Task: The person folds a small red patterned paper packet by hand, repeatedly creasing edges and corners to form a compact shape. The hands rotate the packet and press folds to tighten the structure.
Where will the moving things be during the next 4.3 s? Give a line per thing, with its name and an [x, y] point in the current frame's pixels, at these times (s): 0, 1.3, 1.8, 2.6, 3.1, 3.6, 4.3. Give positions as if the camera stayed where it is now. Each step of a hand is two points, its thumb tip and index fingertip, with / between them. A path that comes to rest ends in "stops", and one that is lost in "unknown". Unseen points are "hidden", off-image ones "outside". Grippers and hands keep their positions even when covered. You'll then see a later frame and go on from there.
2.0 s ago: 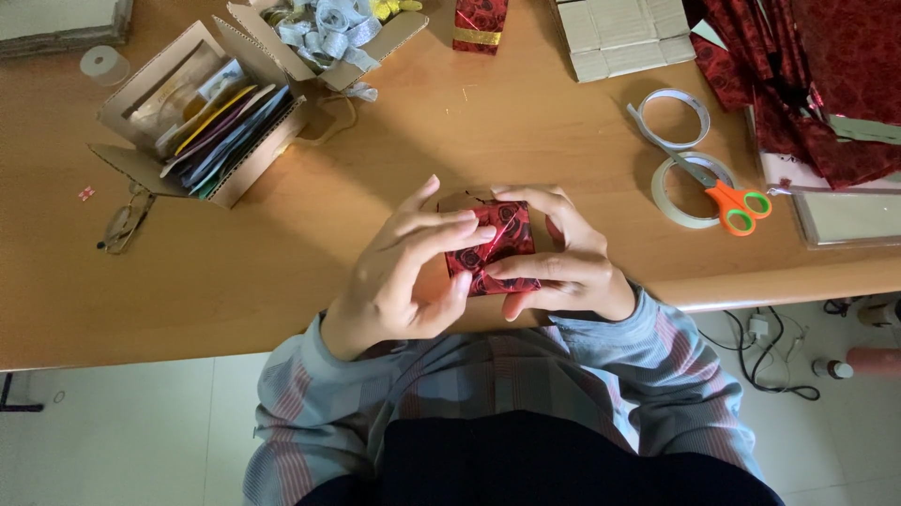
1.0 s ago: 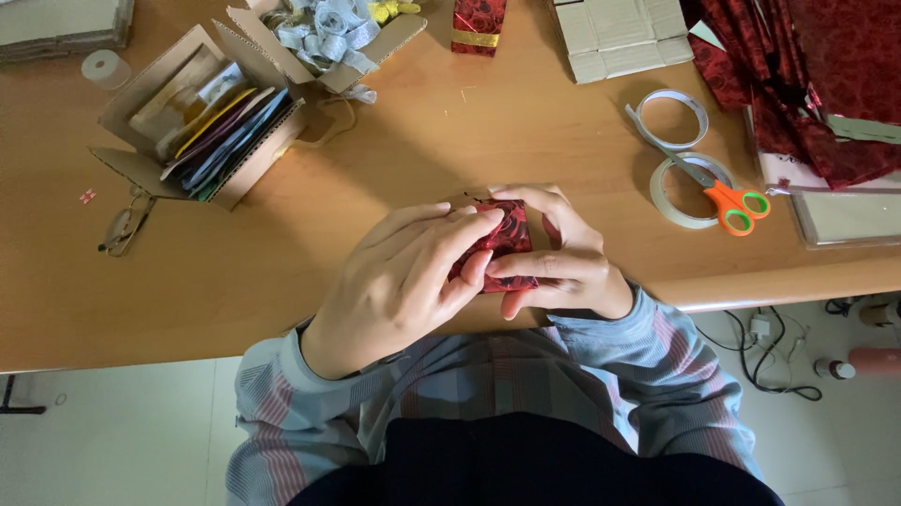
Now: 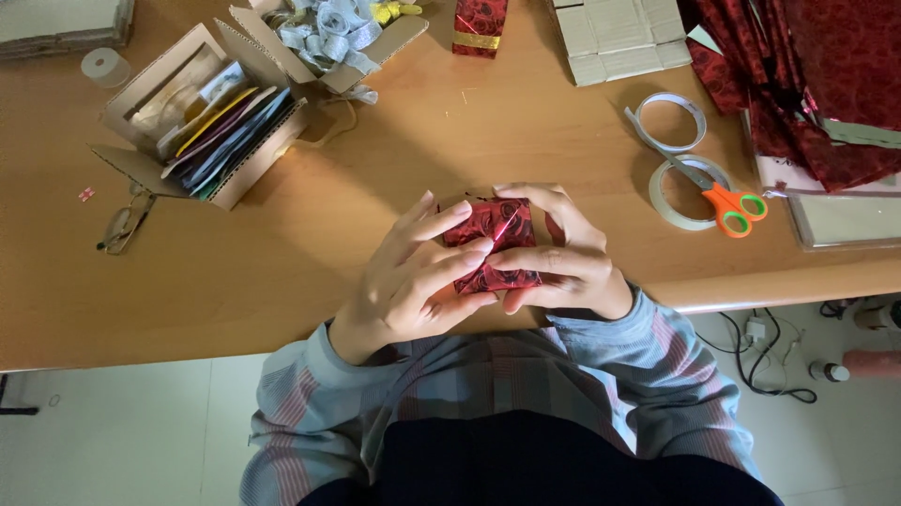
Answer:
left hand: [496, 295]/[480, 246] [499, 310]/[471, 262] [494, 292]/[478, 267] [481, 284]/[445, 248] [489, 288]/[460, 248] [466, 265]/[467, 238] [490, 265]/[492, 228]
right hand: [506, 314]/[496, 256] [513, 320]/[500, 262] [497, 298]/[508, 256] [530, 247]/[523, 239] [509, 269]/[509, 235] [511, 260]/[512, 226] [515, 267]/[518, 224]

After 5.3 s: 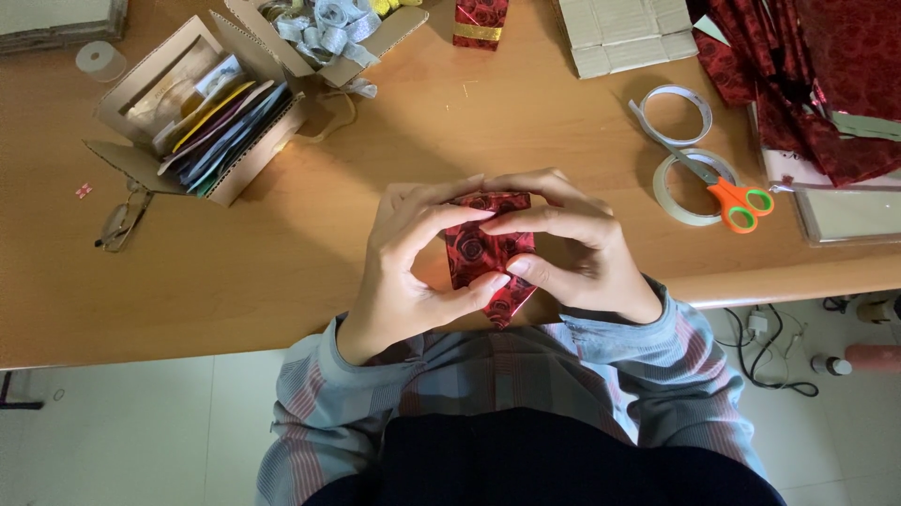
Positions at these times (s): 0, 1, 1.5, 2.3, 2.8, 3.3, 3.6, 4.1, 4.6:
left hand: [497, 273]/[481, 213] [484, 305]/[484, 290] [492, 297]/[473, 289] [491, 273]/[432, 170] [490, 262]/[448, 178] [495, 259]/[460, 179] [492, 264]/[457, 183] [499, 293]/[477, 281] [496, 300]/[483, 294]
right hand: [509, 268]/[493, 230] [500, 272]/[485, 231] [500, 269]/[485, 232] [515, 255]/[485, 229] [498, 270]/[483, 231] [509, 249]/[484, 231] [525, 262]/[485, 234] [530, 303]/[489, 236] [519, 345]/[488, 246]

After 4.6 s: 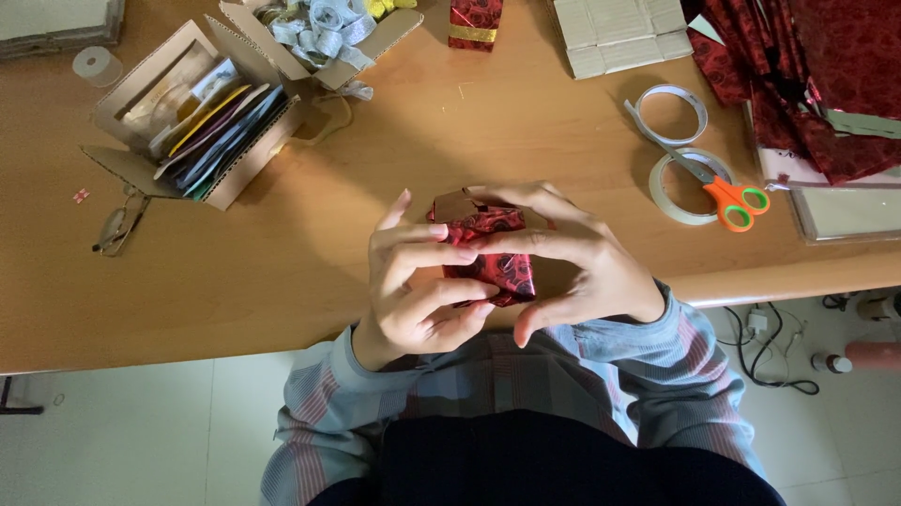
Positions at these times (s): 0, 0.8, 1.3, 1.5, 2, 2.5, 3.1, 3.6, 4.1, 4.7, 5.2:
left hand: [492, 300]/[479, 294] [459, 270]/[459, 234] [455, 276]/[452, 212] [458, 280]/[454, 210] [473, 273]/[466, 213] [477, 272]/[471, 210] [482, 280]/[480, 211] [463, 277]/[461, 243] [486, 290]/[480, 283] [485, 299]/[479, 292] [486, 300]/[472, 293]
right hand: [515, 345]/[483, 246] [519, 267]/[519, 234] [515, 271]/[510, 236] [509, 281]/[502, 229] [506, 288]/[493, 221] [511, 297]/[505, 221] [518, 314]/[482, 244] [520, 314]/[485, 242] [539, 307]/[482, 234] [502, 298]/[477, 243] [501, 295]/[477, 240]

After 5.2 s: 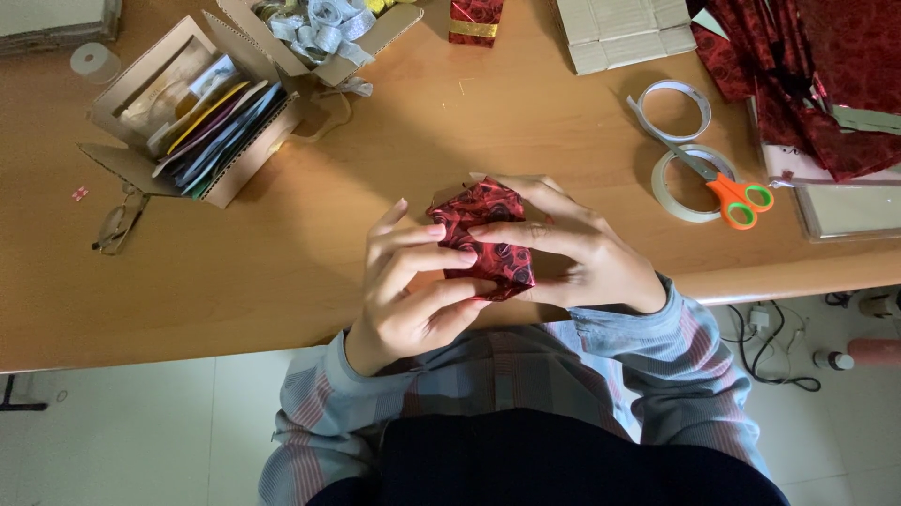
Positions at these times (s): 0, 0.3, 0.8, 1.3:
left hand: [488, 298]/[473, 290] [488, 285]/[473, 268] [485, 269]/[433, 176] [484, 260]/[437, 177]
right hand: [502, 292]/[479, 238] [497, 300]/[479, 237] [499, 303]/[479, 238] [508, 273]/[484, 235]

